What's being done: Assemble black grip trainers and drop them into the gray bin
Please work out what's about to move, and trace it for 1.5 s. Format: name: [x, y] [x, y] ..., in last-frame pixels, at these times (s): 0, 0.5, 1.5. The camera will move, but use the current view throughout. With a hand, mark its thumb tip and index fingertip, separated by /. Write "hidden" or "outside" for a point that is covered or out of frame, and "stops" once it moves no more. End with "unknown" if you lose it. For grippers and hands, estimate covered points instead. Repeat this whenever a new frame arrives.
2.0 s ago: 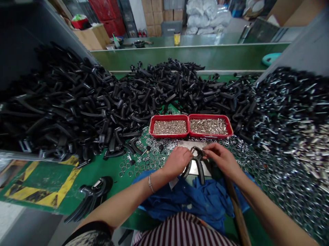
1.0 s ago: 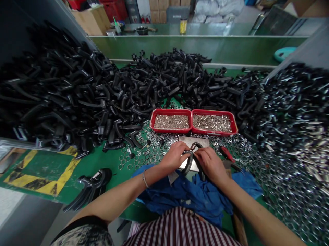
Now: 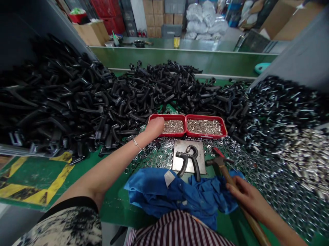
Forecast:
wooden-handled claw hammer: [235, 190] [216, 163] [236, 167]
left hand: [161, 124]/[162, 124] [171, 120]/[172, 121] [190, 144]/[191, 145]
right hand: [226, 184]/[229, 187] [215, 171]/[214, 177] [222, 166]/[215, 172]

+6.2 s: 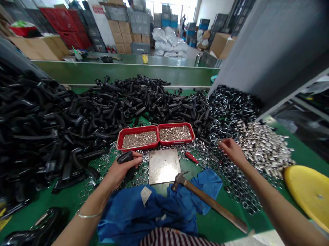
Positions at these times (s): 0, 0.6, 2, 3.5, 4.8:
black grip handle with spring housing: [125, 159] [155, 161] [163, 160] [164, 168] [161, 160]
silver coil spring: [220, 143] [188, 146] [176, 158] [158, 158] [154, 148]
left hand: [144, 158]/[143, 156] [168, 159]/[169, 157] [165, 163]/[164, 153] [164, 157]/[166, 157] [163, 148]/[164, 150]
right hand: [219, 143]/[220, 145] [187, 147]/[188, 150] [173, 158]/[176, 156] [170, 162]/[167, 164] [199, 145]/[197, 141]

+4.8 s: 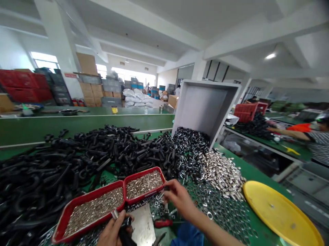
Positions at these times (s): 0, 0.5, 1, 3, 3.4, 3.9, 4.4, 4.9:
wooden-handled claw hammer: [159, 241] [159, 241] [159, 241] [159, 241] [159, 241] [159, 241] outside outside
black grip handle with spring housing: [125, 232] outside outside outside outside [126, 241] [122, 240] [122, 240]
silver coil spring: [115, 215] [116, 220] [116, 226] outside outside [138, 226] stops
right hand: [167, 192]/[165, 187] outside/[137, 233] outside/[132, 243] outside outside outside outside outside

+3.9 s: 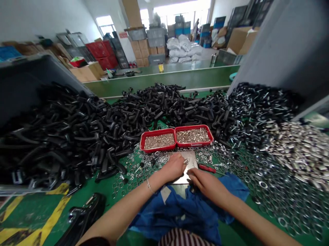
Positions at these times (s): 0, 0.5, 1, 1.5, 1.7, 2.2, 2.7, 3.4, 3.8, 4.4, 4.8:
wooden-handled claw hammer: [193, 187] [215, 194] [218, 190] [212, 174] [212, 176] [202, 169] [206, 173] [204, 182] stops
black grip handle with spring housing: [180, 166] [177, 164] [177, 164] [177, 164] [179, 167] [177, 167] [177, 166] [191, 177] [185, 177] [192, 178] [195, 184]
black grip handle with curved hook: hidden hidden hidden hidden hidden hidden hidden hidden [142, 129] [178, 175] [180, 178]
silver coil spring: [186, 162] [186, 162] [186, 162] [186, 162] [186, 162] [186, 165] [186, 169] [209, 176] [202, 170] [193, 158] [189, 170]
left hand: [186, 165]/[183, 166] [182, 137]/[183, 139] [182, 139]/[183, 139] [177, 159]/[178, 160] [180, 159]/[180, 160] [184, 175]/[179, 153] [184, 176]/[178, 155] [148, 134]/[150, 130] [140, 127]/[142, 125] [180, 158]/[183, 163] [184, 162]/[186, 168]
right hand: [191, 177]/[188, 178] [222, 206]/[216, 194] [214, 191]/[215, 195] [210, 180]/[209, 173] [210, 180]/[208, 175] [203, 171]/[199, 163] [205, 169]/[201, 163] [204, 179]/[200, 170] [196, 169]/[194, 165] [190, 161]/[193, 166] [191, 166]/[195, 171]

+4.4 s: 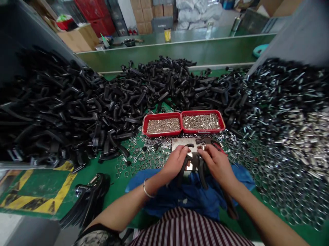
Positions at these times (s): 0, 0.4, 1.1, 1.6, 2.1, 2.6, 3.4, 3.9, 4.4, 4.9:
wooden-handled claw hammer: [221, 184] [221, 184] [221, 184] [221, 184] [221, 184] [221, 184] [221, 184] [221, 184] [221, 184] [219, 177]
black grip handle with spring housing: [199, 167] [202, 174] [203, 176] [199, 176] [197, 178] [187, 162] [187, 162] [187, 162] [188, 167] [188, 161]
black grip handle with curved hook: [184, 163] [186, 166] [191, 157] [191, 159] [198, 162] [179, 153] [179, 153] [179, 153] [183, 150] [184, 150]
silver coil spring: [201, 147] [195, 159] [200, 155] [202, 159] [197, 155] [192, 152] stops
left hand: [187, 146]/[189, 151] [191, 150]/[193, 156] [195, 156]/[195, 154] [191, 159]/[191, 156] [198, 164]/[195, 161] [190, 126]/[189, 127] [190, 119]/[195, 116] [172, 142]/[174, 138] [189, 163]/[187, 158] [186, 152]/[186, 153]
right hand: [199, 150]/[201, 155] [199, 155]/[202, 160] [200, 157]/[202, 161] [196, 162]/[197, 166] [197, 163]/[195, 167] [203, 123]/[205, 123] [203, 143]/[200, 142] [197, 146]/[198, 149] [192, 163]/[193, 167] [209, 157]/[213, 154]

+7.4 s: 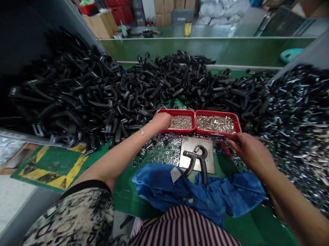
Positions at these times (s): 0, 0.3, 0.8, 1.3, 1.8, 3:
wooden-handled claw hammer: [260, 179] [270, 176] stops
left hand: [170, 122]/[169, 123] [170, 121]/[170, 123] [200, 156]/[196, 155] [198, 157]/[196, 156] [197, 157]/[194, 156] [193, 157]/[195, 155]
right hand: [226, 142]/[229, 141] [185, 123]/[186, 124] [182, 119]/[181, 120] [203, 158]/[202, 159] [201, 158]/[199, 157] [199, 160]/[198, 160]

